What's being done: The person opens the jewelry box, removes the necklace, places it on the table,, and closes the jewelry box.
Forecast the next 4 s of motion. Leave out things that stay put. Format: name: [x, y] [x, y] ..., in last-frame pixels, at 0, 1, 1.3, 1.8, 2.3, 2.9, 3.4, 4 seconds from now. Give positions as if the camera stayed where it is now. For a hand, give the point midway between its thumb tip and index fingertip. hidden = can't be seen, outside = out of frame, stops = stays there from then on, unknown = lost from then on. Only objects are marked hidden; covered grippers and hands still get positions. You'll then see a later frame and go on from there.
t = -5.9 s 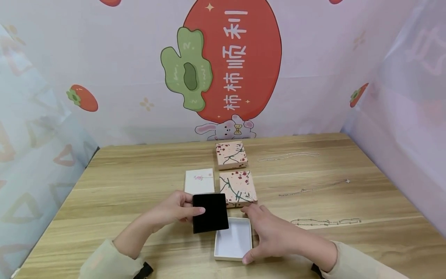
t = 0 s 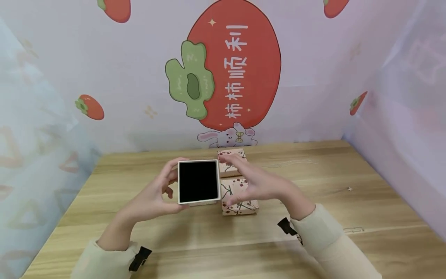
black square foam insert: [199, 181] [175, 180] [179, 182] [172, 180] [172, 179] [192, 184] [203, 189] hidden
white jewelry box base: [199, 183] [175, 181] [179, 182] [172, 180] [172, 180] [192, 184] [206, 190] [206, 191]
white box lid with pink flower: [200, 187] [200, 187] [200, 186] [199, 175] [213, 162] [227, 160] [222, 176] [221, 181]
left hand: [184, 184] [163, 184] [165, 185] [160, 185] [159, 184] [179, 186] [200, 191] [210, 191]
right hand: [217, 178] [200, 194] [201, 196] [197, 184] [214, 168] [232, 169] [230, 184] [229, 191]

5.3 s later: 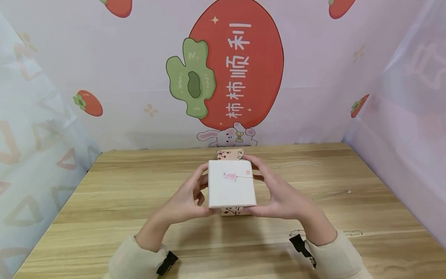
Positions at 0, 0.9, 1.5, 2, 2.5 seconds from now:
white box lid with pink flower: [231, 183] [234, 190] [243, 193] [248, 220] [245, 236]
left hand: [216, 187] [219, 187] [226, 187] [231, 221] [228, 240]
right hand: [240, 183] [243, 190] [251, 195] [254, 220] [250, 238]

